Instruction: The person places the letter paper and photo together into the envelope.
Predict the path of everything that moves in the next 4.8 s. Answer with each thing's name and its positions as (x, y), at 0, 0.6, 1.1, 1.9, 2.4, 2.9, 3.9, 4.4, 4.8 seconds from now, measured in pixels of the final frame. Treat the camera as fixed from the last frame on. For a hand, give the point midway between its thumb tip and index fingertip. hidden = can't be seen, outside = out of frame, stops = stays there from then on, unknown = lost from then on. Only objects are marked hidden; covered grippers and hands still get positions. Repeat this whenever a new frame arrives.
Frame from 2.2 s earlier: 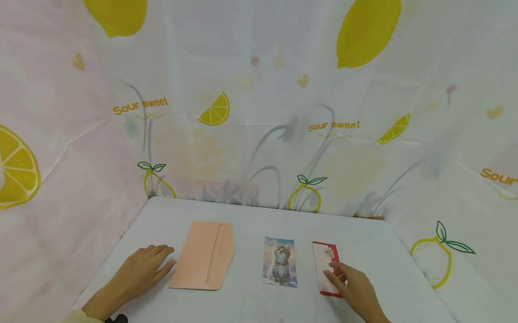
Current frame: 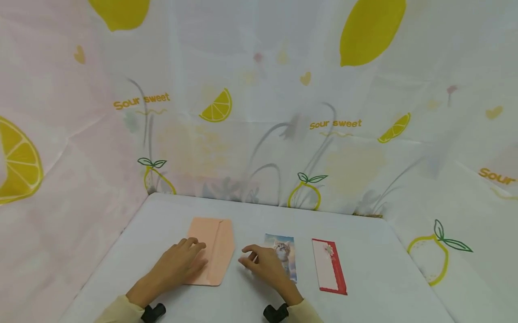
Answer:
left hand: (201, 255) (203, 255) (207, 256) (213, 261) (209, 256) (212, 261) stops
right hand: (236, 257) (220, 258) (218, 260) (218, 259) (218, 260) (218, 259) (218, 259) (221, 261) (235, 258)

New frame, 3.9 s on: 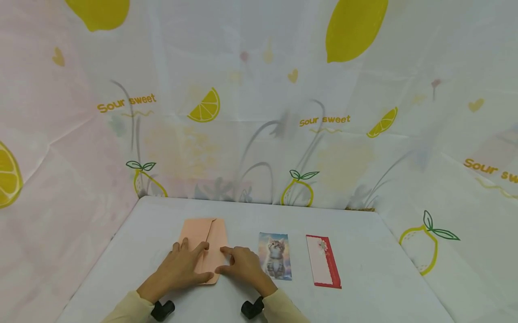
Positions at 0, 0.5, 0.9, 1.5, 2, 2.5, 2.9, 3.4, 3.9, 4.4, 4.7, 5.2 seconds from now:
right hand: (212, 260) (215, 262) (229, 259) (263, 258) (280, 261) (283, 261) (282, 261) (284, 263) (285, 261) (285, 259) (284, 258) (281, 256)

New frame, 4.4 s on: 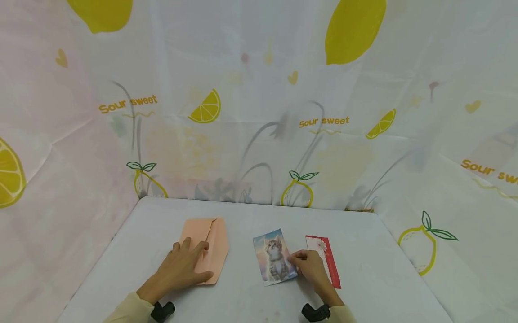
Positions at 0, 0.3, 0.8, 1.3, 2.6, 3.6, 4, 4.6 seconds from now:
kitten photo: (274, 257) (273, 256) (270, 255) (265, 254) (243, 247) (221, 244) (216, 245) (211, 246)
right hand: (285, 259) (283, 258) (280, 256) (275, 255) (252, 251) (231, 248) (226, 249) (218, 250)

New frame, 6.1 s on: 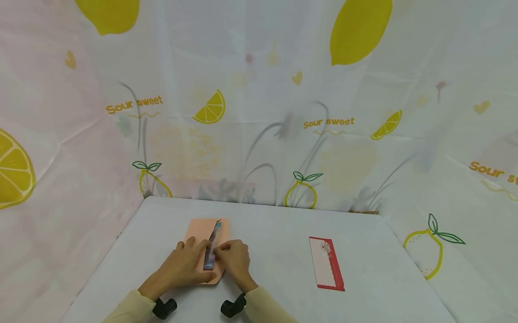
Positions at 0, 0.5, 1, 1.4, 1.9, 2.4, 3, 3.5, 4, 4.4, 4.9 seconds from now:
right hand: (211, 252) (208, 253) (234, 250) (272, 250) (303, 254) (325, 263) (329, 268) (330, 273) stops

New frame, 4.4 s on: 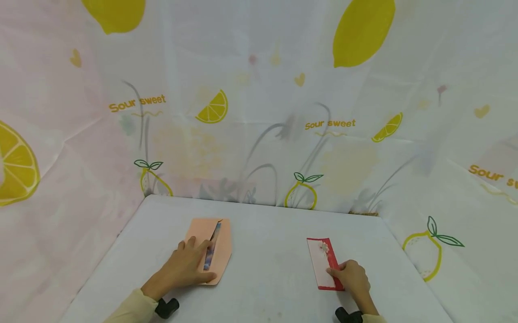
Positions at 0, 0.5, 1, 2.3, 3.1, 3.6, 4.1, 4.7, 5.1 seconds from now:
red-bordered letter paper: (325, 264) (325, 264) (325, 264) (316, 257) (303, 254) (294, 254) (287, 254) (274, 253) (267, 251)
right hand: (330, 274) (330, 273) (332, 271) (325, 260) (312, 256) (302, 255) (294, 254) (281, 252) (274, 251)

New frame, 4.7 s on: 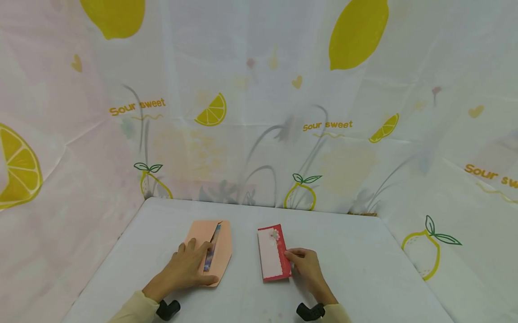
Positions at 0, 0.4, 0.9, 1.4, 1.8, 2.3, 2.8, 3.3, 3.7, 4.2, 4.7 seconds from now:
red-bordered letter paper: (274, 253) (266, 252) (255, 250) (244, 249) (240, 249) (234, 246) (225, 247) (218, 248) (215, 249) stops
right hand: (281, 253) (273, 252) (262, 249) (251, 248) (247, 248) (242, 246) (232, 247) (224, 249) (219, 250) (213, 252) (209, 254)

